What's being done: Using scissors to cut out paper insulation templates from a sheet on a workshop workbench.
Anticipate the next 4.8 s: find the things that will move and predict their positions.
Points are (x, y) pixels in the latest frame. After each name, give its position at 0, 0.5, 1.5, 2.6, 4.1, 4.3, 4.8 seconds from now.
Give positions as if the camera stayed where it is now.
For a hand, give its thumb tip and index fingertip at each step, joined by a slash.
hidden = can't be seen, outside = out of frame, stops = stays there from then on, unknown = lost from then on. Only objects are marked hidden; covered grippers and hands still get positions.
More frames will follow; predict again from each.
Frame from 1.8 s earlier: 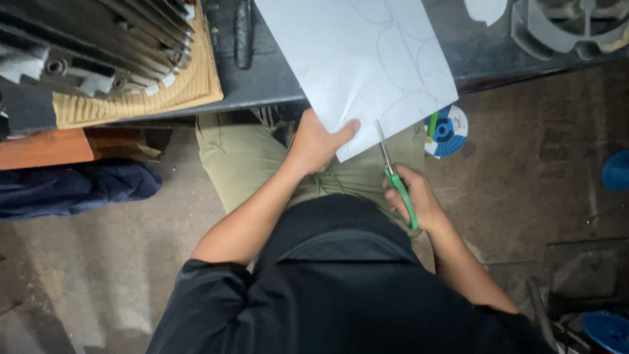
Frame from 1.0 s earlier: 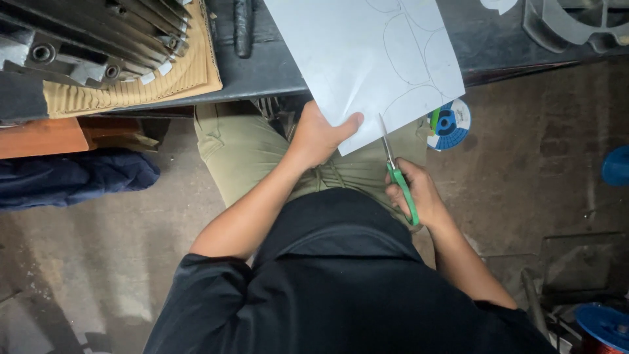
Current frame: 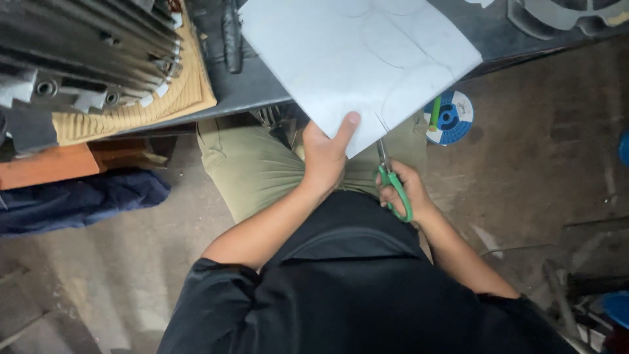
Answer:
green-handled scissors: (388, 177) (400, 177) (412, 184) (416, 186) (387, 144) stops
white paper sheet with drawn templates: (360, 57) (383, 52) (396, 52) (401, 59) (340, 59) (348, 60) (354, 58)
left hand: (360, 111)/(349, 110) (391, 109)/(379, 101) (421, 118)/(413, 130) (418, 129)/(410, 144) (335, 115)/(259, 49) (333, 116)/(259, 48) (336, 116)/(265, 45)
right hand: (379, 190)/(376, 183) (388, 203)/(382, 177) (396, 163)/(396, 155) (394, 161)/(395, 165) (376, 158)/(381, 160) (381, 157)/(375, 158) (373, 149)/(379, 156)

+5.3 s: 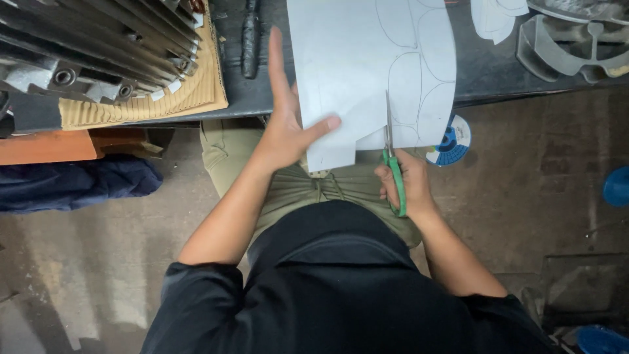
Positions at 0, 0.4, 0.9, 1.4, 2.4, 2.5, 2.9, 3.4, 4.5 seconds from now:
green-handled scissors: (391, 157) (390, 161) (387, 177) (399, 153) (399, 156) (398, 155) (397, 156) (397, 139) (405, 165)
white paper sheet with drawn templates: (371, 74) (362, 76) (356, 68) (366, 78) (377, 72) (378, 73) (377, 72) (389, 65) (409, 38)
left hand: (339, 114)/(272, 37) (336, 113)/(339, 70) (332, 104)/(327, 59) (339, 116)/(332, 70) (346, 126)/(318, 60) (343, 124)/(318, 59) (345, 126)/(316, 57) (346, 74)/(341, 11) (368, 86)/(369, 19)
right hand: (374, 165)/(386, 175) (378, 168)/(380, 176) (381, 198)/(381, 191) (399, 169)/(386, 175) (371, 149)/(373, 141) (372, 155)/(370, 133) (376, 154)/(373, 134) (377, 141)/(379, 150) (387, 104)/(388, 82)

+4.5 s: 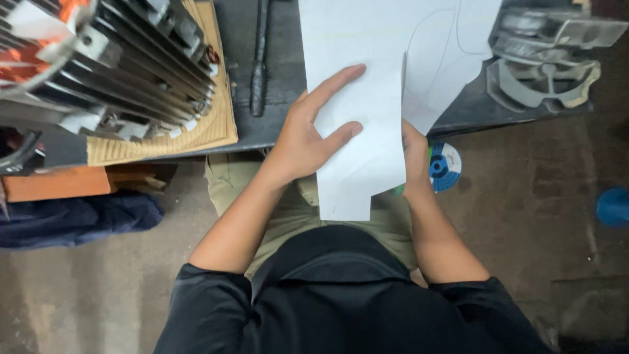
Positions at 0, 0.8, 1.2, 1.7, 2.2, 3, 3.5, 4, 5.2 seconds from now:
green-handled scissors: (399, 189) hidden hidden (429, 56) (444, 75) (421, 90) (470, 134) (489, 88) (410, 198)
white paper sheet with drawn templates: (391, 84) (441, 28) outside (423, 134) (423, 134) (423, 134) (343, 152) (316, 129) (335, 127)
blank white paper offcut: hidden hidden (400, 83) (322, 57) (333, 15) (375, 84) stops
left hand: (361, 121)/(359, 69) (382, 90)/(388, 11) (375, 94)/(382, 16) (312, 41)/outside (327, 9)/outside (362, 184)/(342, 177) (317, 166)/(319, 132) (272, 91)/(293, 47) (393, 153)/(378, 134)
right hand: (378, 136)/(378, 117) (395, 48)/(399, 66) (383, 42)/(391, 67) (408, 67)/(410, 81) (426, 80)/(423, 101) (411, 91)/(394, 111) (453, 150)/(433, 124) (432, 105)/(450, 97) (398, 218)/(394, 207)

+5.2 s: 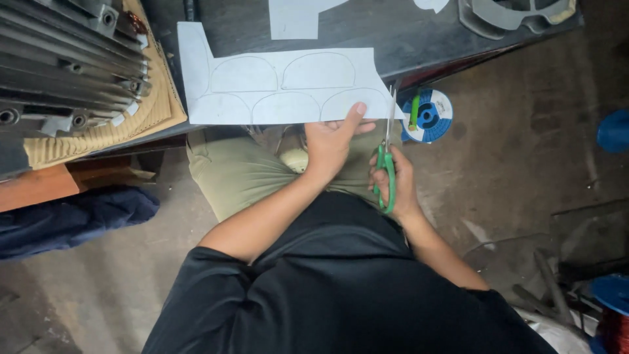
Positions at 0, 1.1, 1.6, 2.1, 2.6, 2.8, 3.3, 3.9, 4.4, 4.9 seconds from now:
green-handled scissors: (386, 152) (385, 153) (384, 154) (385, 157) (383, 161) (384, 162) (381, 165) (378, 167) (374, 171) (368, 175)
white paper sheet with drawn templates: (285, 85) (285, 88) (284, 88) (285, 77) (293, 60) (292, 60) (293, 60) (295, 64) (296, 68) (302, 71)
left hand: (361, 106)/(344, 86) (364, 108)/(341, 85) (363, 112)/(337, 90) (363, 111)/(339, 90) (357, 113)/(344, 101) (355, 113)/(344, 104) (348, 121)/(338, 114) (344, 128)/(336, 122) (345, 126)/(339, 112) (333, 130)/(331, 105)
right hand: (374, 176)/(372, 164) (380, 175)/(369, 163) (374, 174)/(371, 166) (372, 167)/(374, 173) (371, 167)/(374, 177) (369, 167)/(374, 178) (370, 181)/(374, 178) (368, 182)/(369, 181) (362, 187)/(369, 186) (356, 189)/(365, 191)

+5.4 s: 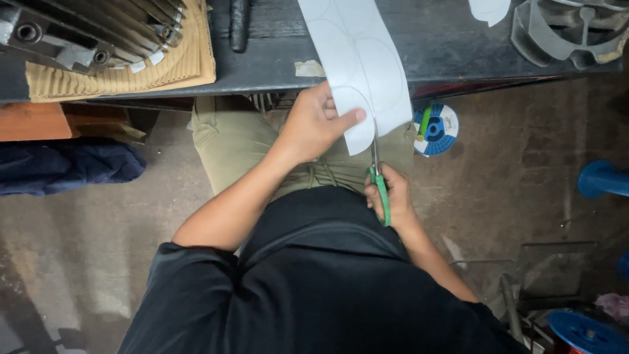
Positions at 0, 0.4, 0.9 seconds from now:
white paper sheet with drawn templates: (358, 54) (365, 63) (368, 65)
right hand: (365, 191)/(367, 187) (364, 180)/(362, 179) (360, 179)/(364, 183)

